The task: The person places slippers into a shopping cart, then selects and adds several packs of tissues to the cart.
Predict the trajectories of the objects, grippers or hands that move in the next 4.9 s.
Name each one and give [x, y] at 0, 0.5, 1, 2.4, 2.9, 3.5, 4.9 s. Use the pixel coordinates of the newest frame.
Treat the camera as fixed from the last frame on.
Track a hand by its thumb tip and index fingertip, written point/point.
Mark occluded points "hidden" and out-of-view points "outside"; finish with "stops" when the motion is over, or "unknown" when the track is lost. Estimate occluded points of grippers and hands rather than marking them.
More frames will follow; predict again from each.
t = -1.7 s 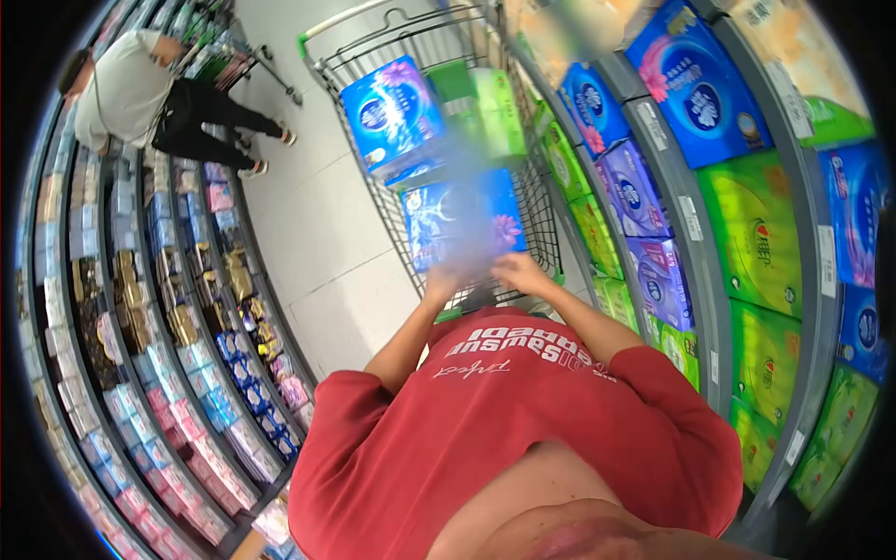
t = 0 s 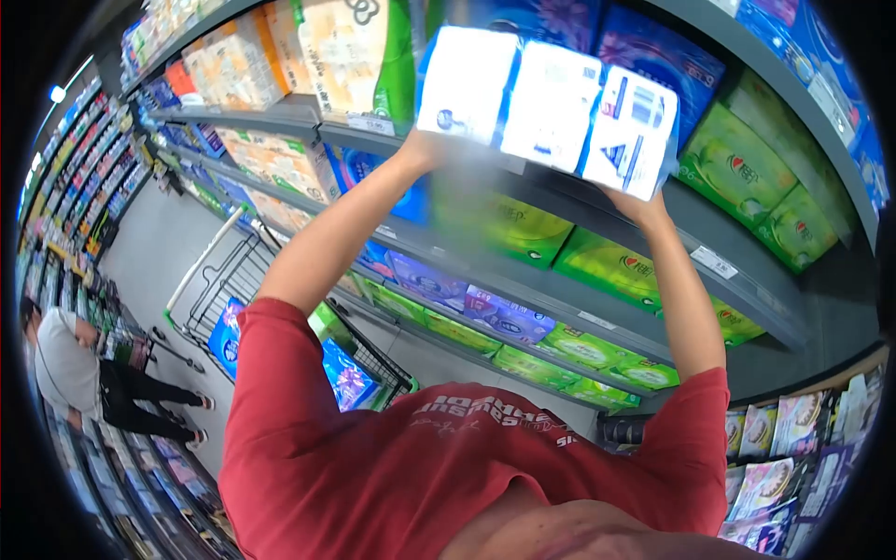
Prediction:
blue Vinda tissue pack: [549, 109] [513, 93] [314, 319] [253, 299] [272, 304] stops
cream and green tissue pack: [357, 59] [357, 59] [357, 59] [357, 59] [357, 59] [357, 59] [435, 56]
left hand: [480, 130]/[483, 101] [396, 120]/[369, 44] [264, 309]/[257, 279] [270, 333]/[265, 336] [322, 372]/[323, 370] [308, 247]/[307, 242] [378, 81]/[348, 67]
right hand: [585, 170]/[607, 128] [592, 93]/[608, 68] [341, 231]/[339, 225] [290, 302]/[301, 279] [385, 397]/[386, 386] [388, 258]/[389, 247] [449, 97]/[490, 46]

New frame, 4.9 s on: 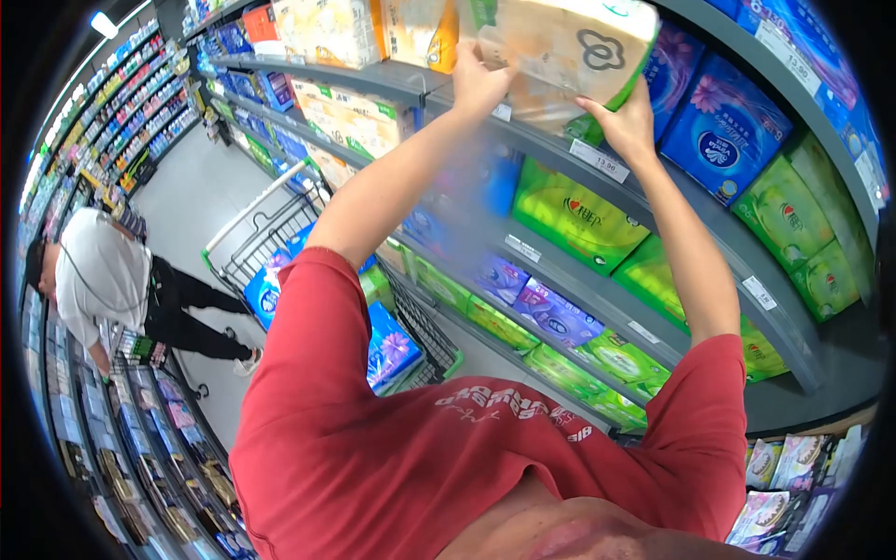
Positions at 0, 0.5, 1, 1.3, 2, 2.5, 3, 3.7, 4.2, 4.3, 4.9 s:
wire shopping cart with green trim: [336, 287] [336, 287] [336, 287] [336, 287] [336, 287] [342, 322] [335, 314] [332, 279] [318, 297] [319, 309] [319, 306]
cream and green tissue pack: [567, 59] [510, 143] [438, 256] [386, 338] [331, 335] stops

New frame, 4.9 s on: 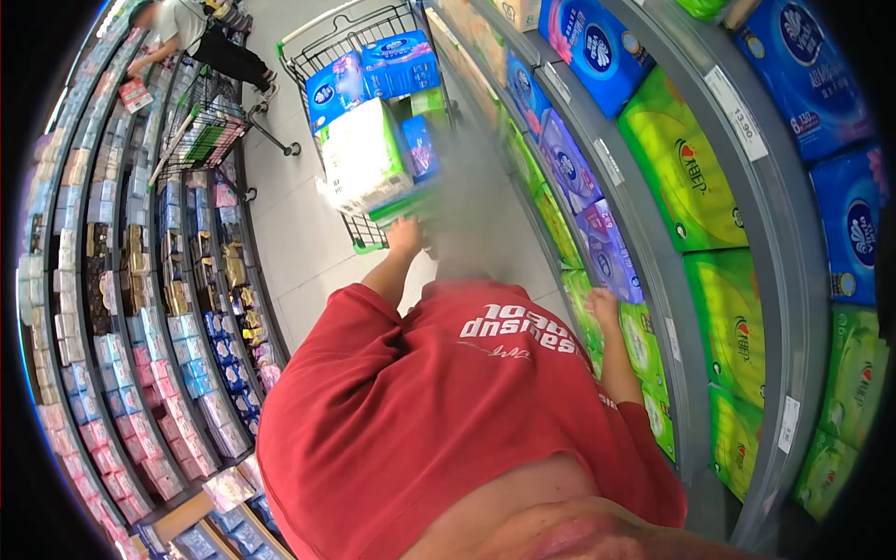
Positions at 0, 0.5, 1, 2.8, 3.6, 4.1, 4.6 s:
wire shopping cart with green trim: [375, 126] [377, 107] [361, 126] stops
cream and green tissue pack: outside outside outside [385, 16] [360, 132] [348, 132] [340, 122]
left hand: [422, 234]/[419, 229] [470, 183]/[473, 177] outside [345, 34]/[352, 26] [378, 162]/[364, 131] [377, 181]/[361, 147] [386, 180]/[385, 149]
right hand: [590, 293]/[587, 294] [551, 287]/[557, 279] outside [440, 39]/[449, 27] [439, 184]/[448, 166] [428, 189]/[434, 170] [431, 187]/[440, 170]

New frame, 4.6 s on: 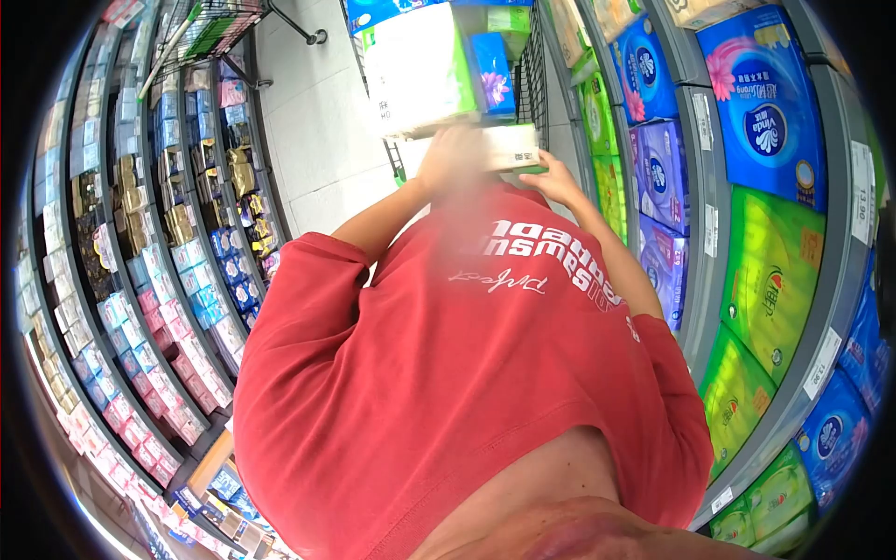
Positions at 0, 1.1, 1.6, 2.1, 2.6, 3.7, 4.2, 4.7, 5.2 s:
wire shopping cart with green trim: [448, 84] [456, 62] [450, 47] [450, 32] [446, 3] outside stops
cream and green tissue pack: [469, 151] [463, 61] stops
left hand: [478, 171]/[484, 130] [427, 153]/[403, 163] [428, 135]/[395, 150] [435, 153]/[412, 154] [491, 147]/[482, 137] unknown
right hand: [523, 176]/[533, 151] [540, 183]/[557, 163] [545, 159]/[560, 138] [575, 209]/[579, 204] [590, 269]/[586, 269] unknown

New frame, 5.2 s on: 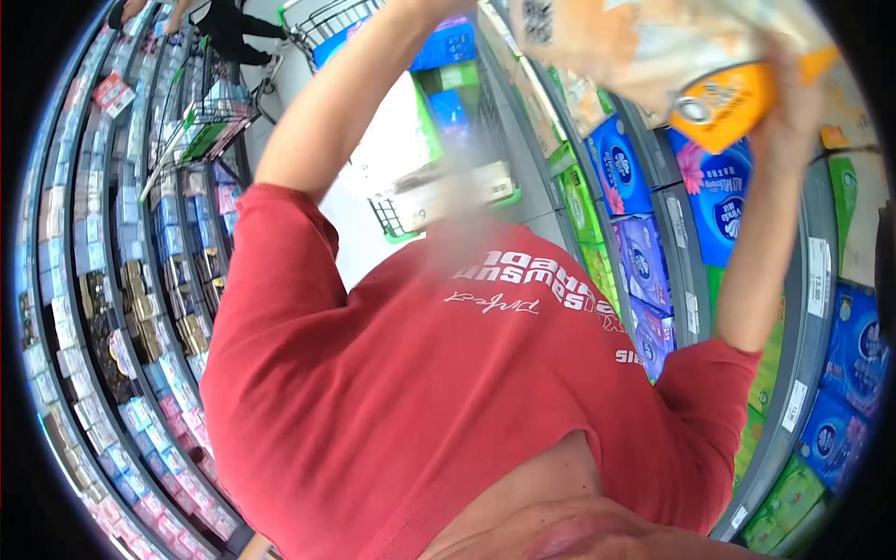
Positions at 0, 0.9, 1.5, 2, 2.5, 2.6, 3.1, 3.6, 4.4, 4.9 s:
wire shopping cart with green trim: [413, 119] [413, 119] [413, 119] [407, 98] [412, 85] [413, 86] [412, 86] [402, 62] outside outside
cream and orange Face tissue pack: [672, 63] [461, 96] outside stops
left hand: outside [430, 124]/[416, 121] [409, 252]/[399, 252] [414, 224]/[400, 233] [405, 218]/[411, 217] [404, 217]/[412, 217] [403, 189]/[407, 199] [391, 158]/[403, 162] [398, 175]/[396, 175] outside
right hand: [785, 53]/[770, 28] [487, 113]/[485, 128] [585, 250]/[584, 258] [547, 225]/[548, 227] [572, 240]/[576, 251] [568, 244]/[577, 252] [564, 238]/[565, 244] [554, 239]/[557, 246] [535, 197]/[537, 201] unknown

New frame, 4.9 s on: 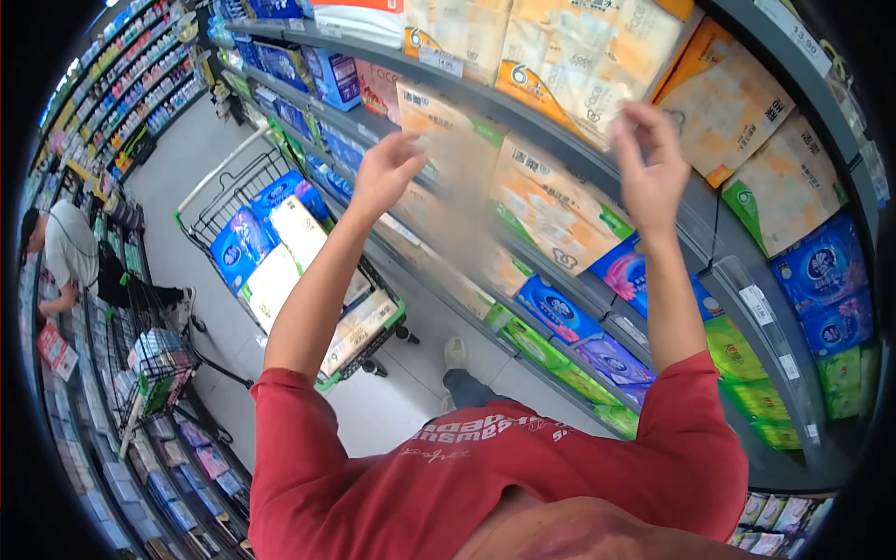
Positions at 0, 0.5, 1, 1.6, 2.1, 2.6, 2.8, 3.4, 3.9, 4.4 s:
cream and orange tissue six-pack: [588, 63] [600, 41] [639, 58] [629, 50] [371, 47] [266, 276] [241, 286] [216, 234] stops
left hand: [423, 158]/[418, 138] [534, 49]/[508, 11] [558, 76]/[537, 36] [491, 67]/[480, 48] [286, 97]/[276, 82] [250, 307]/[245, 298] [229, 310]/[229, 304] [224, 271]/[209, 275] [263, 214]/[263, 207] [397, 70]/[395, 46]
right hand: [614, 128]/[628, 107] [599, 81]/[641, 76] [641, 114]/[679, 102] [672, 125]/[701, 119] [418, 58]/[434, 21] [277, 252]/[288, 250] [249, 260]/[261, 263] [249, 295]/[257, 289] [339, 264]/[345, 263] [448, 94]/[456, 79]

